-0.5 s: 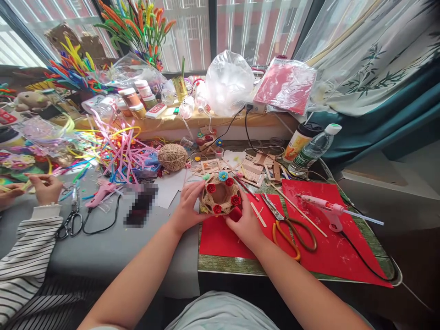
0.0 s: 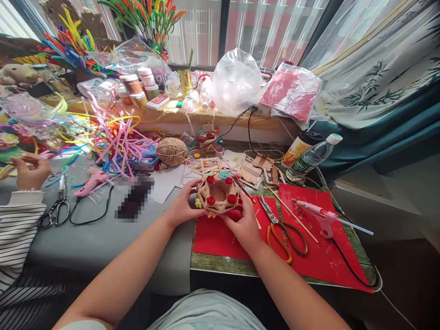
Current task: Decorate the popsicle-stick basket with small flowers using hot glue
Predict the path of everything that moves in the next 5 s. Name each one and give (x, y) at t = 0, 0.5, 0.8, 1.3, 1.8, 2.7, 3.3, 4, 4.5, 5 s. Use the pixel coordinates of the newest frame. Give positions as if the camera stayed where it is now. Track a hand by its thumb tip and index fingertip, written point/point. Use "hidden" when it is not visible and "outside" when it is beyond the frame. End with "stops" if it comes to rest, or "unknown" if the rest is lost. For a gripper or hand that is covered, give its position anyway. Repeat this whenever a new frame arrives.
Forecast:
left hand: (207, 211)/(201, 180) (205, 211)/(198, 178) (207, 210)/(198, 177) (204, 207)/(198, 177) (210, 204)/(203, 177) (206, 205)/(203, 180) (204, 201)/(202, 184) (204, 204)/(206, 192) (206, 202)/(205, 190) (205, 208)/(205, 185)
right hand: (222, 213)/(238, 189) (224, 208)/(227, 194) (223, 207)/(224, 196) (226, 206)/(235, 192) (232, 204)/(240, 190) (244, 196)/(239, 190) (242, 199)/(238, 186) (229, 207)/(235, 186) (222, 213)/(239, 188) (236, 203)/(243, 188)

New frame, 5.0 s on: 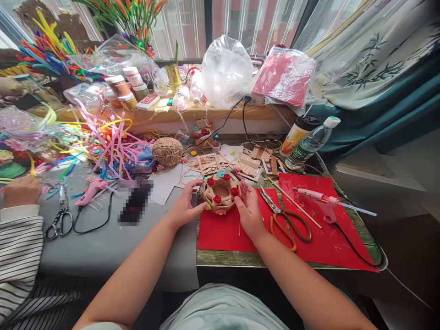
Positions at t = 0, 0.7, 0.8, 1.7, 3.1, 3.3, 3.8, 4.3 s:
twine-wrapped popsicle-stick basket with flowers: (221, 192) (217, 197) (217, 197) (212, 200) (215, 199) stops
left hand: (206, 206)/(204, 182) (212, 215)/(207, 180) (212, 214)/(207, 180) (205, 192)/(205, 182) unknown
right hand: (236, 197)/(243, 182) (231, 202)/(231, 183) (228, 204)/(231, 183) (218, 216)/(227, 199) (218, 217)/(228, 198) (218, 218)/(228, 197) (218, 218)/(229, 197) (220, 214)/(229, 198)

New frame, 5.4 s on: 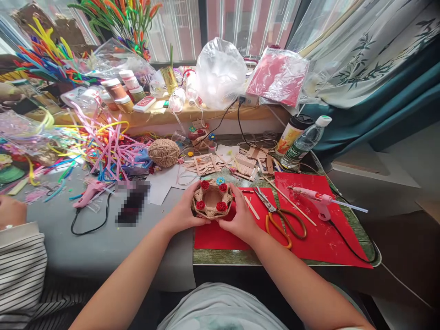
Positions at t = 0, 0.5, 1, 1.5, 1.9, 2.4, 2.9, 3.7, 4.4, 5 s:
left hand: (210, 221)/(201, 181) (198, 228)/(198, 175) (200, 228)/(203, 177) (202, 222)/(204, 178) (201, 221)/(203, 179) (201, 225)/(198, 176) (188, 197)/(193, 195) (187, 210)/(191, 188) (189, 208)/(194, 189) (200, 224)/(197, 179)

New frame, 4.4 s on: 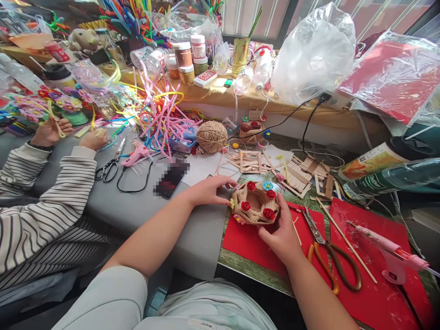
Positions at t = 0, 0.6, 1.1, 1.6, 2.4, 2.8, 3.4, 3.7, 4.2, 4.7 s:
left hand: (230, 205)/(239, 186) (239, 227)/(250, 177) (238, 221)/(248, 178) (241, 223)/(251, 176) (240, 222)/(249, 177) (242, 211)/(250, 180) (237, 186)/(243, 176) (233, 180)/(235, 178) stops
right hand: (259, 226)/(280, 195) (261, 225)/(280, 194) (262, 225)/(281, 193) (263, 225)/(280, 193) (259, 225)/(283, 192) (256, 222)/(289, 194) (276, 214)/(289, 200) (278, 211)/(279, 210) (362, 223)/(352, 223) (409, 252)/(418, 262)

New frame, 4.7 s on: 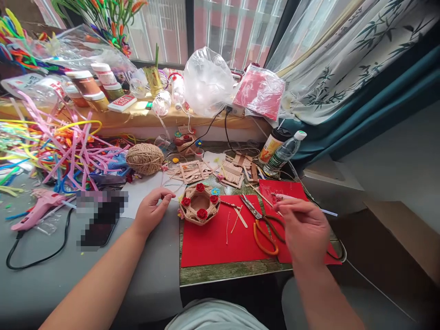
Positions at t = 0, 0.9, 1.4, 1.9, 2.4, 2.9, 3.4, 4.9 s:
left hand: (170, 197)/(174, 197) (187, 218)/(188, 213) (206, 254)/(209, 254) (204, 252)/(207, 253) (212, 268)/(210, 268) (166, 238)/(168, 236) (178, 230)/(181, 229) (185, 193)/(187, 187)
right hand: (281, 206)/(288, 210) (243, 215)/(237, 202) (252, 232)/(245, 232) (330, 231)/(321, 232) (221, 267)/(218, 268) (245, 229)/(242, 228) (218, 244)/(212, 243) (204, 223)/(221, 189)

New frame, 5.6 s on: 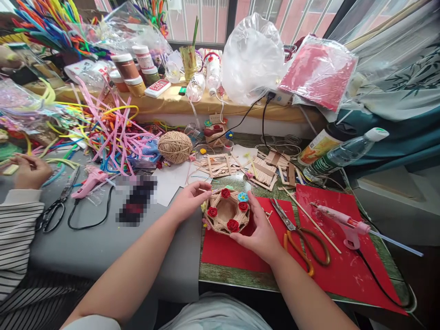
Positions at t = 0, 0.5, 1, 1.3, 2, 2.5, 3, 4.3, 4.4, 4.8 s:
twine-wrapped popsicle-stick basket with flowers: (228, 212) (226, 213) (227, 211) (226, 211) (229, 213) (228, 213) (227, 216) (237, 212) (241, 207) (235, 185)
left hand: (211, 191)/(211, 188) (191, 175)/(193, 177) (219, 196)/(216, 185) (220, 198)/(216, 185) (192, 206)/(194, 203) (214, 230)/(206, 201) (213, 230)/(210, 210) (220, 228)/(207, 193) (226, 228)/(210, 180) (220, 193)/(227, 183)
right hand: (231, 234)/(250, 194) (269, 207)/(263, 206) (243, 210)/(250, 192) (241, 210)/(243, 194) (265, 210)/(258, 207) (247, 217)/(251, 201) (250, 246)/(261, 226) (244, 250)/(258, 207) (251, 248)/(266, 209) (244, 237)/(257, 210)

